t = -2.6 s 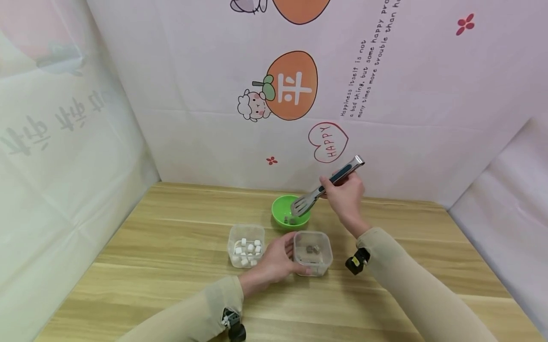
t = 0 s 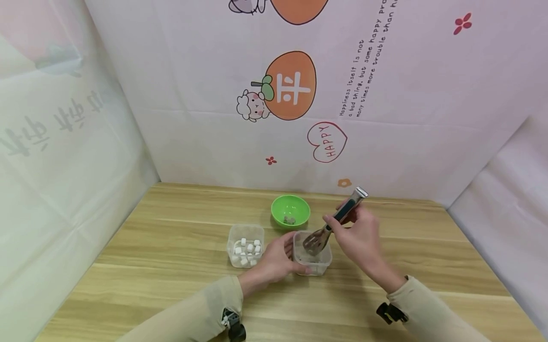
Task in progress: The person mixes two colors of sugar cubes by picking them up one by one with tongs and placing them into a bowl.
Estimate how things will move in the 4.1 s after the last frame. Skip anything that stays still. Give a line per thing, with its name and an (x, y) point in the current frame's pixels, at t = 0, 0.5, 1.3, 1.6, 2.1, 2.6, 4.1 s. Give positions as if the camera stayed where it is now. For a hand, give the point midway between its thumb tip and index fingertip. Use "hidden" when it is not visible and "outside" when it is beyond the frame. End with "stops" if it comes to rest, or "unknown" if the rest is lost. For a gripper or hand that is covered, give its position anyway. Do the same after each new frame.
metal tongs with dark grips: (336, 221) (329, 226) (331, 225) (330, 225) (328, 225) (327, 225) (345, 201)
right hand: (336, 215) (329, 219) (331, 219) (330, 220) (327, 219) (327, 219) (351, 191)

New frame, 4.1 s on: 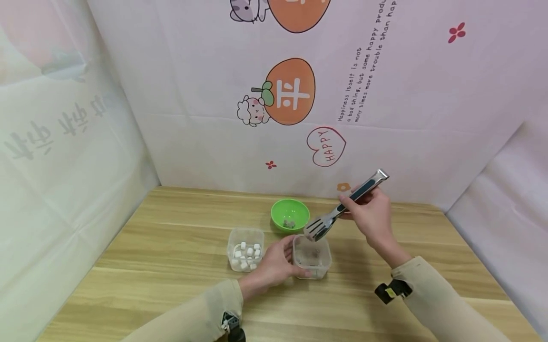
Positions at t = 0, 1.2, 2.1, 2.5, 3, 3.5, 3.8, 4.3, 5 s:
metal tongs with dark grips: (344, 205) (320, 192) (334, 189) (339, 210) (329, 227) (317, 231) (319, 228) (320, 228) (335, 217)
brown sugar cube: (307, 236) (290, 219) stops
right hand: (350, 195) (326, 183) (339, 179) (342, 199) (327, 222) (316, 231) (317, 227) (319, 225) (337, 210)

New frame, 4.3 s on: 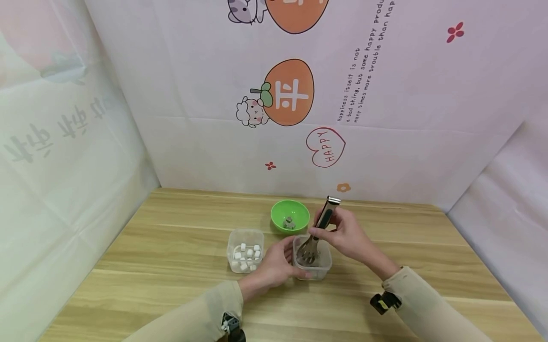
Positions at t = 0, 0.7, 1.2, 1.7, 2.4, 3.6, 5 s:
metal tongs with dark grips: (319, 229) (335, 218) (342, 206) (331, 196) (317, 191) (328, 197) (329, 229)
brown sugar cube: hidden (306, 252) (302, 238) (292, 223) (286, 220) stops
right hand: (318, 226) (336, 211) (345, 195) (338, 185) (323, 180) (334, 188) (328, 224)

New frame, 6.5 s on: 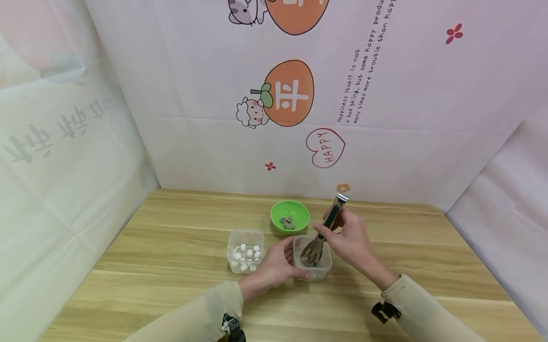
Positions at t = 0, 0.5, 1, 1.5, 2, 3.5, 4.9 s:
metal tongs with dark grips: (325, 229) (334, 224) (345, 221) (351, 211) (345, 197) (323, 187) (334, 223)
brown sugar cube: hidden (305, 256) (309, 253) (313, 242) (307, 223) (292, 222) hidden
right hand: (325, 223) (336, 216) (350, 212) (357, 201) (350, 186) (326, 180) (334, 216)

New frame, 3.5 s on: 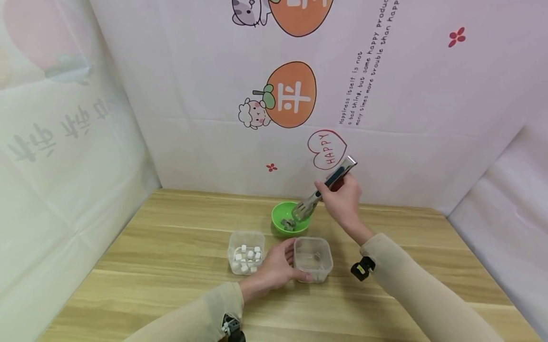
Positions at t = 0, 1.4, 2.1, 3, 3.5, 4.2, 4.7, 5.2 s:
metal tongs with dark grips: (325, 189) (335, 225) (331, 231) (327, 232) (328, 232) (340, 220) (348, 214) (345, 203)
brown sugar cube: hidden hidden hidden hidden hidden (309, 254) (310, 244) (305, 229)
right hand: (328, 181) (335, 218) (330, 226) (325, 227) (326, 227) (342, 211) (353, 201) (352, 191)

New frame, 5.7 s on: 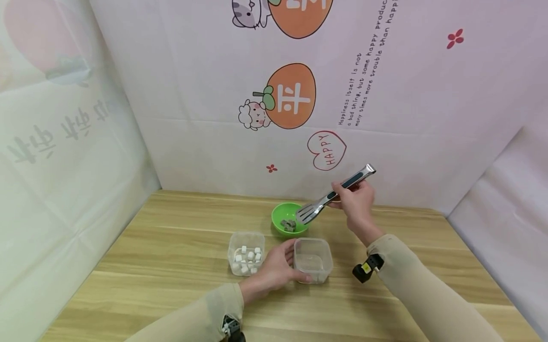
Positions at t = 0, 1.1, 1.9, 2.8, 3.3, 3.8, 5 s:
metal tongs with dark grips: (335, 195) (332, 199) (345, 217) (331, 229) (326, 232) (326, 231) (344, 216)
right hand: (342, 184) (339, 186) (347, 209) (331, 221) (324, 227) (325, 223) (348, 204)

